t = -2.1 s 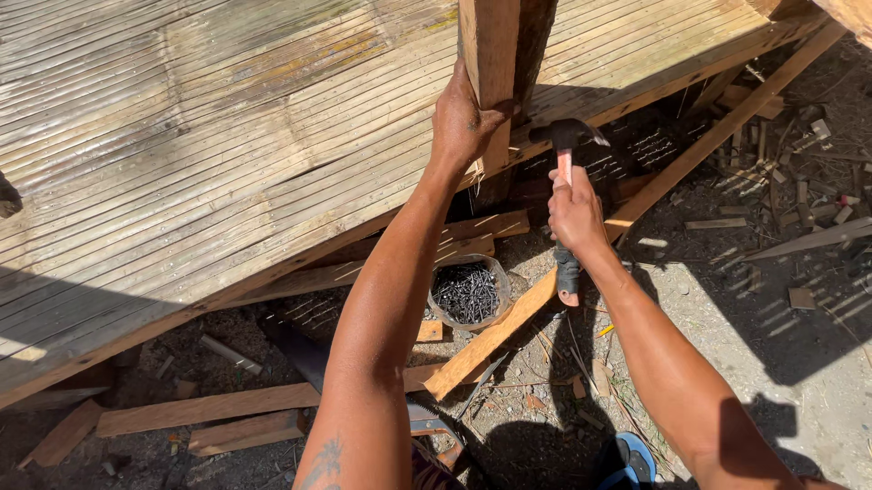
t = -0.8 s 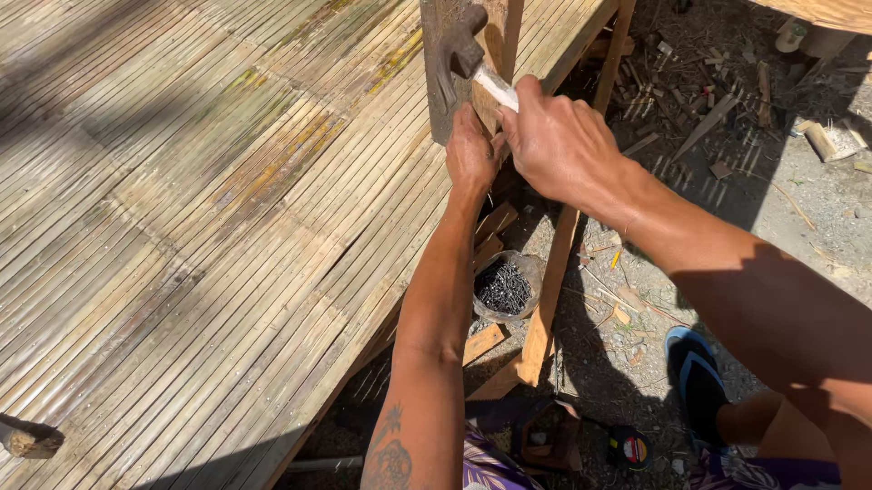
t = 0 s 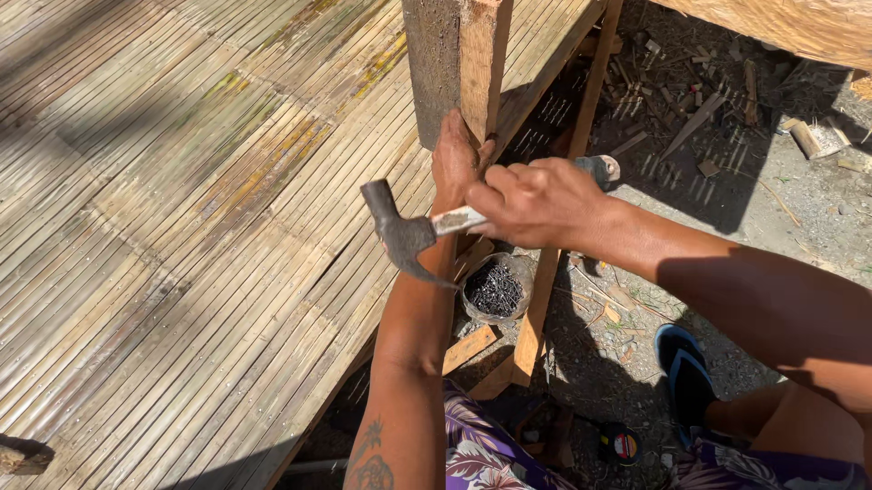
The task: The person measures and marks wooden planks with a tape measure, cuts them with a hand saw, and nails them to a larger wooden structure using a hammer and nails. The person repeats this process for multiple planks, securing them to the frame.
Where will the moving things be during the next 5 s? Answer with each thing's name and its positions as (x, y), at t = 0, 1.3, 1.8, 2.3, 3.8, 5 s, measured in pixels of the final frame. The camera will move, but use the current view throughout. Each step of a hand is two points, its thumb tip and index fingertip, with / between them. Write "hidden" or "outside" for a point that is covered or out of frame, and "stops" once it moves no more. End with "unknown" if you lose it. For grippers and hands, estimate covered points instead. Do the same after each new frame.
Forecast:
claw hammer: (463, 219) (499, 235) (601, 220) (638, 233) (488, 193) (555, 230)
short square wooden post: (481, 68) (483, 108) (467, 111) (488, 108) (500, 109) (491, 119)
left hand: (489, 147)/(464, 114) (495, 115)/(448, 67) (491, 114)/(445, 67) (501, 114)/(466, 75) (515, 115)/(483, 78) (508, 127)/(477, 90)
right hand: (476, 170)/(510, 153) (525, 219)/(516, 229) (539, 212)/(531, 227) (610, 230)/(607, 231) (493, 228)/(470, 236) (517, 246)/(507, 244)

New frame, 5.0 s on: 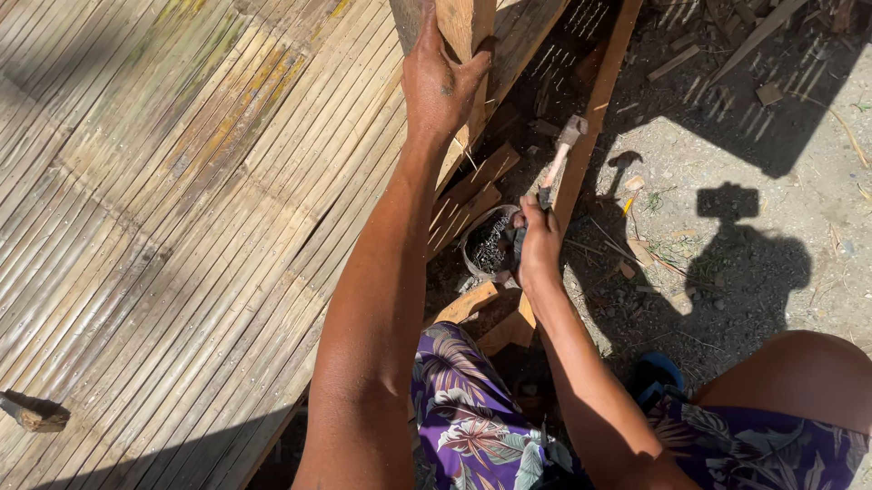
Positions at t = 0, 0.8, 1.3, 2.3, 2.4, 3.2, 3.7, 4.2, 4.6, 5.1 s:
claw hammer: (548, 184) (659, 99) (627, 71) (483, 241) outside (460, 130) (510, 130) (716, 145) outside outside
short square wooden post: (467, 48) (437, 34) (432, 39) outside (474, 3) outside outside (425, 61) stops
small metal nail: hidden hidden hidden hidden hidden hidden hidden hidden (669, 228) (784, 371)
left hand: (489, 58)/(449, 6) (468, 45)/outside (488, 27)/outside (488, 33)/outside (492, 27)/outside (499, 50)/outside (512, 73)/(450, 12) (479, 125)/(426, 103) (688, 236)/(669, 224) (797, 365)/(767, 351)
right hand: (502, 201)/(492, 197) (652, 106)/(633, 113) (593, 90)/(588, 97) (538, 158)/(511, 126) (549, 93)/(547, 38) (507, 168)/(531, 119) (554, 151)/(573, 101) (736, 174)/(727, 167) outside outside

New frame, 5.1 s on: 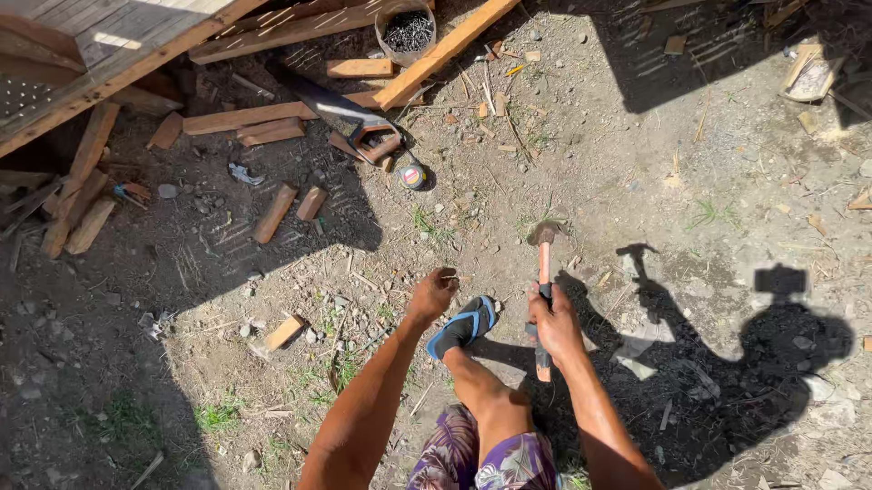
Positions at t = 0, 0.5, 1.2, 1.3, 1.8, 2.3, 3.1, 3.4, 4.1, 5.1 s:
claw hammer: (544, 279) (537, 291) (339, 140) (328, 104) (270, 30) outside (342, 17) (374, 29) (376, 22) outside
small metal nail: (450, 278) (454, 346) hidden hidden hidden hidden hidden hidden hidden hidden
left hand: (454, 276)/(453, 266) (457, 345)/(457, 335) (295, 209)/(301, 205) (267, 155)/(272, 155) outside outside outside (371, 81)/(374, 78) (366, 72)/(368, 72) outside
right hand: (525, 277)/(527, 271) (531, 327)/(533, 316) (347, 157)/(352, 130) (333, 127)/(343, 109) (282, 30)/(276, 7) (316, 22)/(321, 6) (341, 23)/(346, 21) (373, 39)/(371, 42) (374, 37)/(372, 40) (354, 17)/(359, 24)

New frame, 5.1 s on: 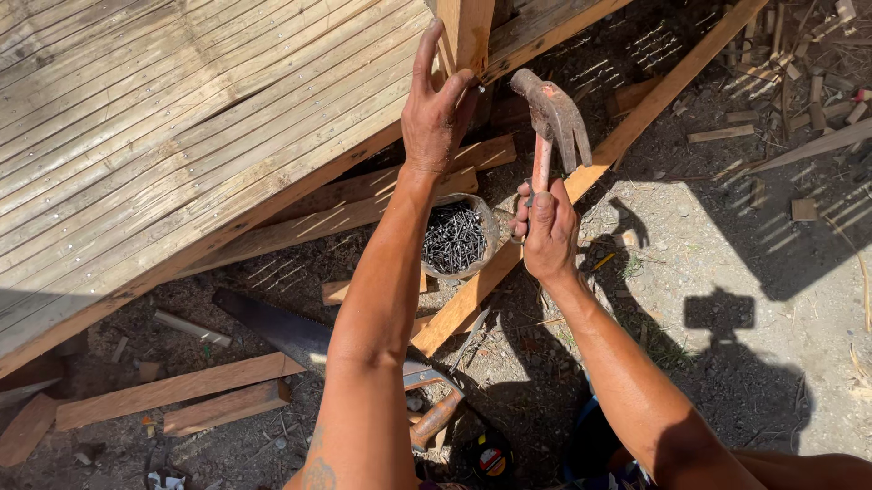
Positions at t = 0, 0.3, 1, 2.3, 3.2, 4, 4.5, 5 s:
claw hammer: (542, 161) (559, 184) (531, 148) (584, 132) (525, 171) (546, 153) (473, 134) (418, 151)
left hand: (476, 83)/(473, 71) (470, 78)/(466, 67) (474, 76)/(431, 30) (435, 92)/(448, 52) (452, 213)/(456, 203) (445, 109)/(440, 93) (439, 68)/(436, 58) (420, 77)/(421, 73)
right hand: (543, 193)/(521, 194) (548, 202)/(528, 195) (534, 175)/(523, 177) (556, 172)/(538, 175) (525, 191)/(513, 208) (544, 183)/(541, 199) (501, 179)/(450, 117) (458, 187)/(393, 134)

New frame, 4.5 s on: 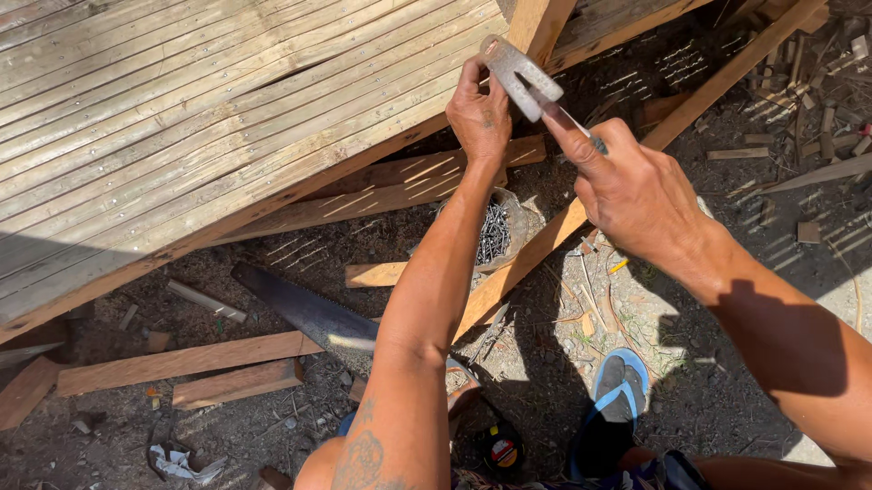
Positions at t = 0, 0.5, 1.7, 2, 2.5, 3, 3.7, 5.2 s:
claw hammer: (559, 120) (504, 133) (509, 99) (532, 104) (535, 102) (632, 133) (550, 131) (581, 139)
left hand: (501, 63)/(497, 53) (482, 70)/(480, 67) (487, 92)/(486, 80) (487, 212)/(496, 203) (473, 235)/(471, 233) (470, 234)/(481, 224) (473, 182)/(477, 166) (526, 60)/(501, 34)
right hand: (575, 167)/(547, 99) (533, 173)/(492, 113) (542, 160)/(504, 92) (558, 158)/(521, 91) (551, 154)/(526, 99) (554, 142)/(525, 93) (557, 172)/(566, 125) (563, 151)/(549, 160)

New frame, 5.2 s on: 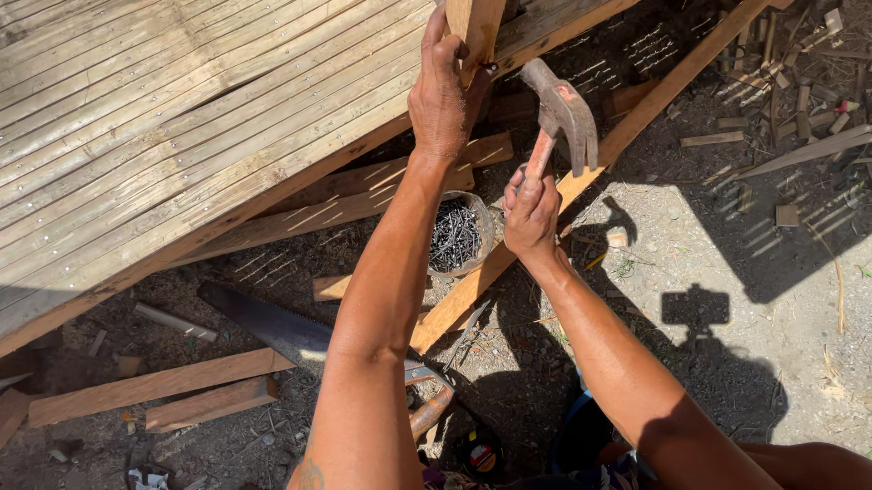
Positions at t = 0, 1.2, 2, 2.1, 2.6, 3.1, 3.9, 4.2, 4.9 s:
claw hammer: (542, 152) (623, 204) (521, 193) (522, 190) (517, 149) outside hidden outside outside
small metal nail: hidden hidden hidden hidden (431, 149) outside hidden hidden hidden
left hand: (485, 67)/(453, 44) (446, 80)/(446, 26) (458, 239)/(457, 236) (461, 244)/(460, 246) (433, 166)/(429, 151) outside outside outside outside
right hand: (523, 166)/(512, 172) (558, 176)/(538, 176) (523, 213)/(509, 227) (519, 210)/(506, 224) (503, 186)/(489, 177) (539, 65)/outside unknown

